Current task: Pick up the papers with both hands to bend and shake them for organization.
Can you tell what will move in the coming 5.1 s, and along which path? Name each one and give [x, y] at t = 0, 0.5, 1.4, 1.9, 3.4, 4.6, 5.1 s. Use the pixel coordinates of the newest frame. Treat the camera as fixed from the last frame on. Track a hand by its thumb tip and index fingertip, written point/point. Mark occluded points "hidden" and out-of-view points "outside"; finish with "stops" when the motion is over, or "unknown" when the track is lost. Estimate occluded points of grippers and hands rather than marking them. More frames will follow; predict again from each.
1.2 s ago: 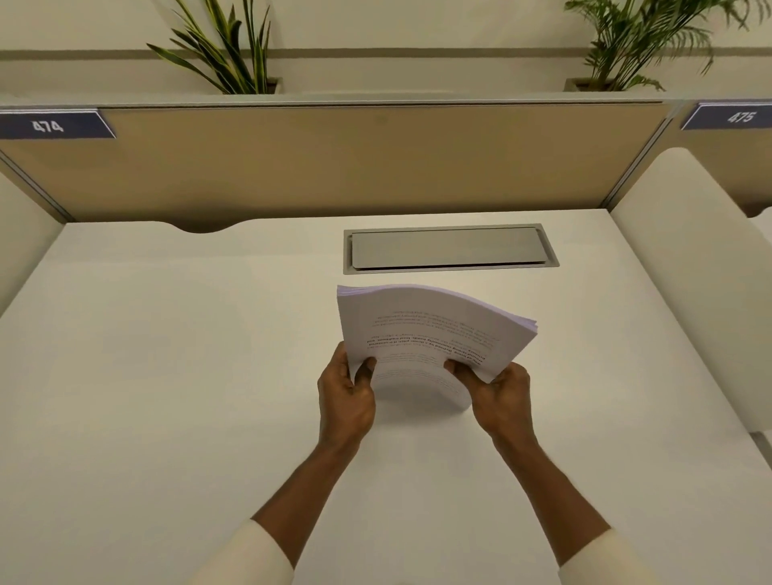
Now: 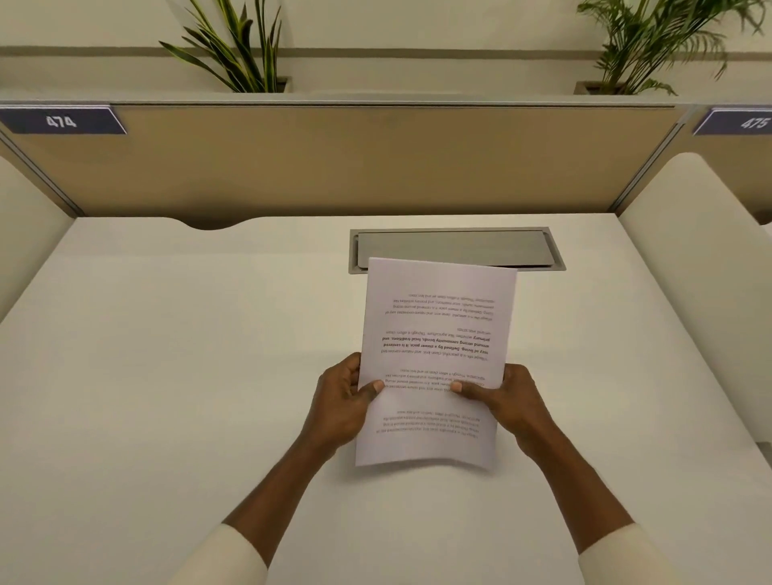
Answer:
stack of printed white papers: [434, 361] [394, 359] [449, 384] [413, 332] [399, 368] [431, 387] [425, 417]
left hand: [378, 381]/[383, 358] [366, 400]/[359, 375] [353, 381]/[350, 367] [351, 343]/[349, 327] [353, 413]/[348, 389] [368, 434]/[356, 413] [360, 426]/[359, 424]
right hand: [451, 383]/[456, 369] [457, 407]/[454, 396] [506, 397]/[504, 373] [474, 360]/[487, 350] [496, 384]/[492, 379] [466, 402]/[467, 381] [466, 413]/[458, 392]

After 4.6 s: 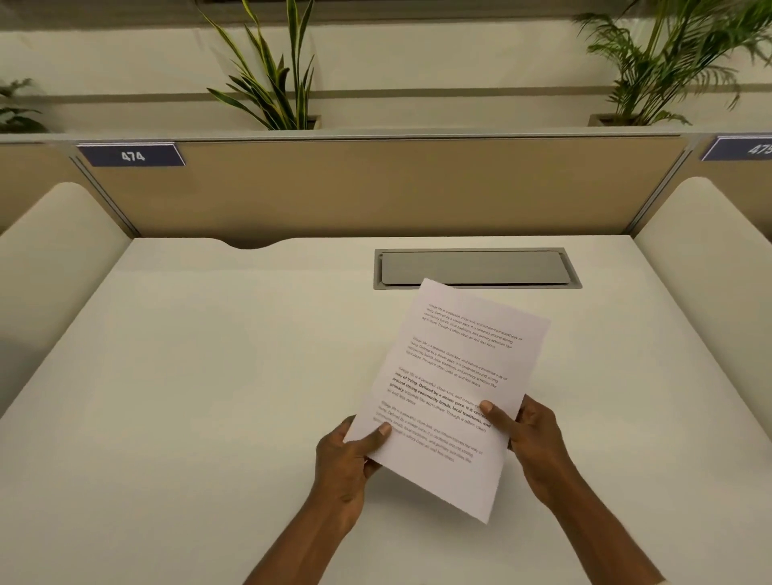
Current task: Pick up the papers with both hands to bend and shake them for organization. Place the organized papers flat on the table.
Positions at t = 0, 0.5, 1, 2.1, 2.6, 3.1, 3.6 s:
stack of printed white papers: [451, 388] [445, 414] [412, 406] [462, 384] [569, 328] [610, 286] [600, 284]
left hand: [392, 430]/[381, 413] [385, 422]/[384, 421] [347, 421]/[351, 413] [396, 400]/[400, 392] [515, 349]/[514, 345] [563, 299]/[559, 301] [566, 294]/[566, 293]
right hand: [485, 402]/[485, 383] [484, 409]/[476, 392] [468, 407]/[460, 396] [538, 395]/[532, 396] [635, 327]/[630, 330] [660, 282]/[659, 285] [640, 279]/[641, 283]

